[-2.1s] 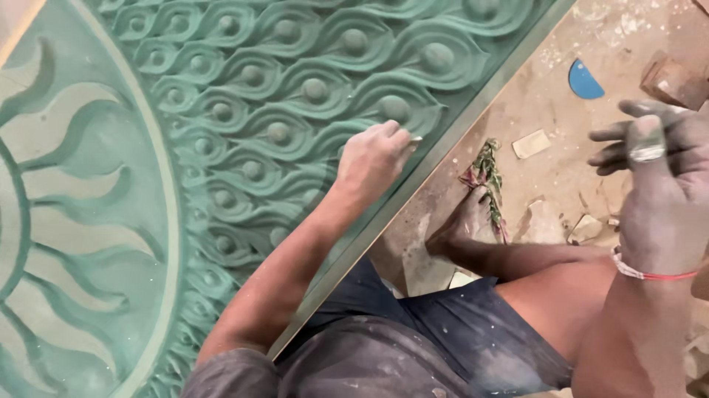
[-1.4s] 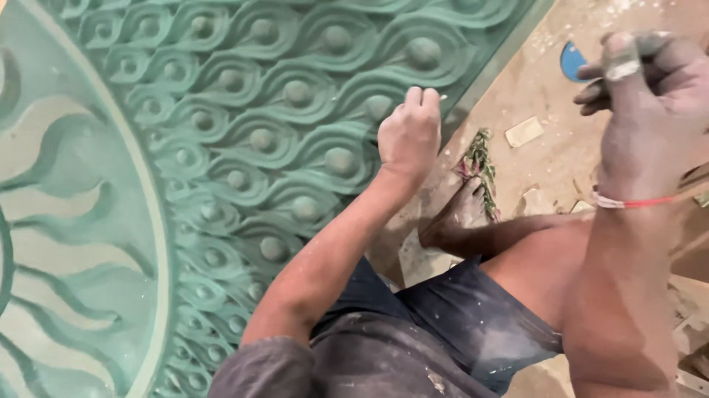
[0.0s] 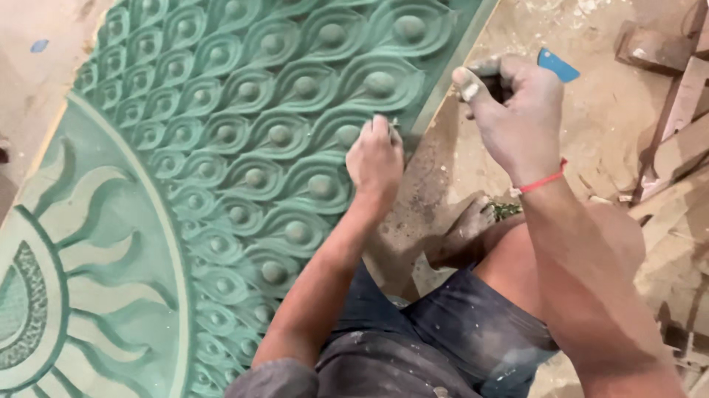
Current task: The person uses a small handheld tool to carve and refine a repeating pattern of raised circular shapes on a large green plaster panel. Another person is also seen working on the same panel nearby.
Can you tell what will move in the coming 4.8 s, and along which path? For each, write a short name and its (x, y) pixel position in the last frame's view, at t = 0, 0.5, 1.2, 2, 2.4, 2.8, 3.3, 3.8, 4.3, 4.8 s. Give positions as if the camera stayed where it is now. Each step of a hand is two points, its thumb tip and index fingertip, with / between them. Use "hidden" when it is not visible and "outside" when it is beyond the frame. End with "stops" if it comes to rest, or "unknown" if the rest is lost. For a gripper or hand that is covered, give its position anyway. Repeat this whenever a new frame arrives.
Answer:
small folded piece of sandpaper: (393, 125) (403, 128) (420, 121) (411, 137) (393, 159) (401, 153) (396, 134) (395, 114) (410, 108) (399, 121)
left hand: (393, 130)/(386, 131) (403, 132)/(395, 133) (414, 133)/(408, 132) (405, 150)/(402, 144) (391, 165)/(381, 159) (406, 155)/(397, 151) (395, 137)/(387, 135) (396, 124)/(387, 123) (403, 118)/(404, 116) (396, 131)/(388, 129)
right hand: (461, 72)/(468, 82) (497, 73)/(500, 82) (500, 77)/(503, 85) (474, 77)/(482, 89) (476, 78)/(482, 87) (445, 78)/(452, 83) (437, 79)/(444, 84) (449, 80)/(458, 88) (429, 85)/(440, 87) (428, 91)/(438, 92)

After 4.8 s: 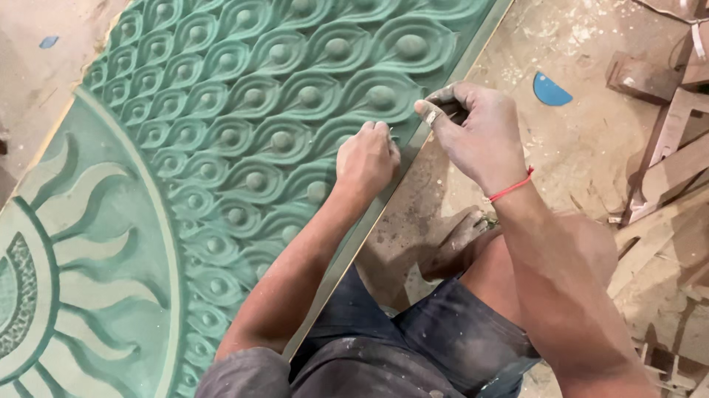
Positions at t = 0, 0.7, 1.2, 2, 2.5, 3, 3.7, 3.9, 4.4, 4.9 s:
small folded piece of sandpaper: (392, 134) (403, 125) (396, 102) (417, 123) (412, 125) (416, 127) (411, 126) (403, 123) (411, 119) (394, 122)
left hand: (389, 143)/(381, 141) (402, 132)/(395, 128) (398, 109)/(399, 104) (274, 117)/(232, 107) (273, 119)/(229, 109) (274, 117)/(231, 106) (269, 115)/(226, 105) (270, 114)/(227, 105) (265, 110)/(222, 100) (265, 109)/(223, 99)
right hand: (419, 107)/(428, 108) (426, 97)/(434, 98) (406, 136)/(405, 96) (414, 128)/(421, 107) (411, 137)/(421, 121) (412, 134)/(425, 126) (401, 133)/(420, 129) (400, 133)/(415, 127) (402, 128)/(421, 121) (394, 127)/(408, 118)

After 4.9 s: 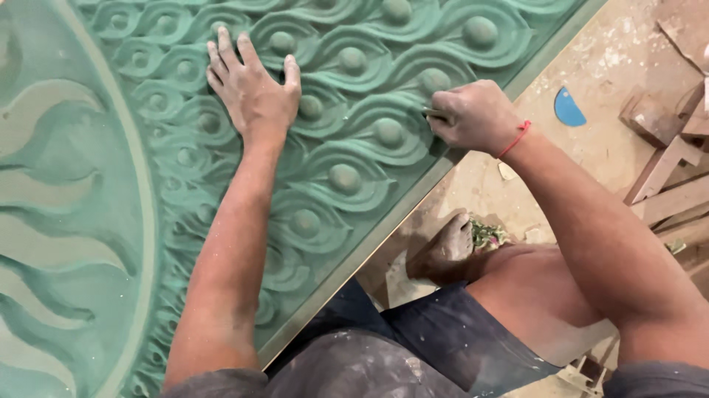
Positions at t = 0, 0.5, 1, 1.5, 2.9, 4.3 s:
small folded piece of sandpaper: (433, 113) (447, 107) (447, 108) (449, 109) (501, 75) (489, 85)
left hand: (289, 60)/(240, 35) (288, 53)/(239, 27) (288, 56)/(239, 29) (294, 55)/(244, 30) (288, 53)/(241, 28) (303, 56)/(257, 31)
right hand: (433, 117)/(450, 112) (437, 115)/(453, 111) (440, 116)/(460, 111) (451, 116)/(473, 110) (499, 80)/(496, 78) (481, 89)/(481, 82)

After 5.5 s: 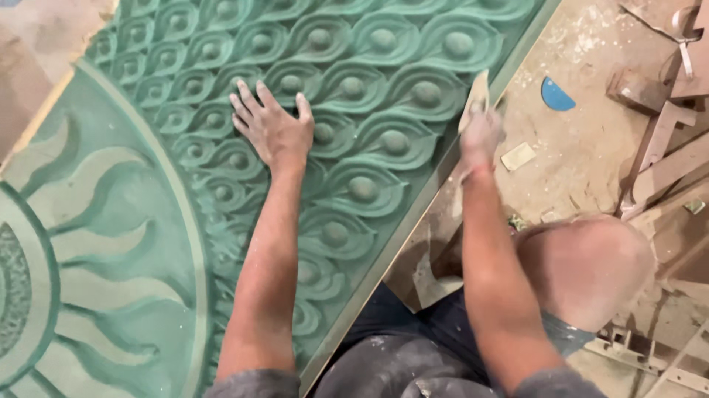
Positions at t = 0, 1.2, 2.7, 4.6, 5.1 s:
small folded piece of sandpaper: (476, 97) (456, 116) (418, 102) hidden hidden
left hand: (300, 98)/(256, 83) (298, 95)/(255, 81) (271, 100)/(226, 86) (282, 65)/(230, 48) (281, 65)/(229, 49)
right hand: (477, 96)/(468, 101) (461, 112)/(453, 126) (437, 102)/(425, 91) unknown

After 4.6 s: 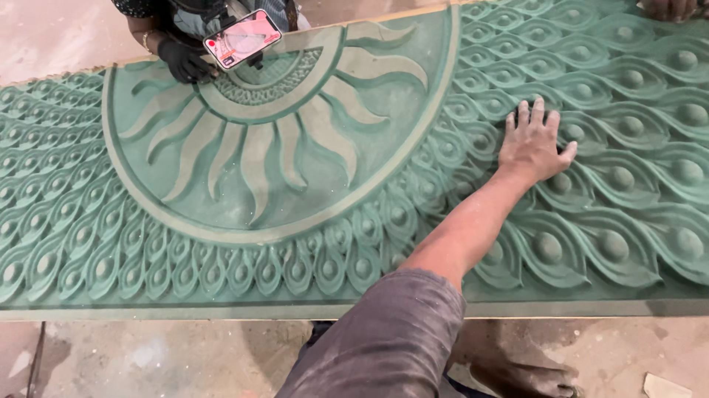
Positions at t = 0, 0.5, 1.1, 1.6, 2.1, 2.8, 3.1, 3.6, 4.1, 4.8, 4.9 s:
small folded piece of sandpaper: hidden hidden outside outside (692, 309) (676, 281) (688, 290) (686, 297) (691, 295) (686, 291) (682, 289)
left hand: (581, 143)/(557, 102) (578, 142)/(553, 101) (579, 151)/(558, 110) (562, 157)/(544, 122) (562, 159)/(546, 124) (555, 158)/(549, 123) (467, 114)/(439, 80) (471, 112)/(442, 83) (465, 111)/(437, 86) (464, 108)/(435, 80) (464, 108)/(435, 80)

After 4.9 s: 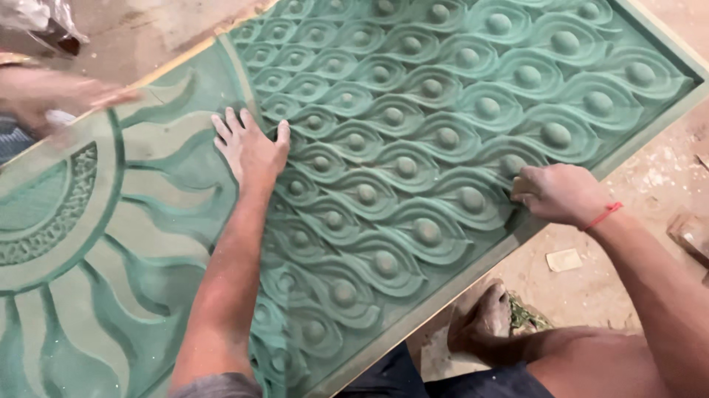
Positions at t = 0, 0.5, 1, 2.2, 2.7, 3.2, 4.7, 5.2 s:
small folded piece of sandpaper: (521, 187) (521, 195) (526, 197) (527, 196) (516, 188) (540, 168) hidden hidden
right hand: (522, 196)/(525, 184) (527, 201)/(524, 195) (522, 203)/(528, 198) (521, 206)/(529, 195) (511, 197)/(525, 183) (517, 195)/(524, 170) (517, 251)/(524, 231) (512, 254)/(513, 232)

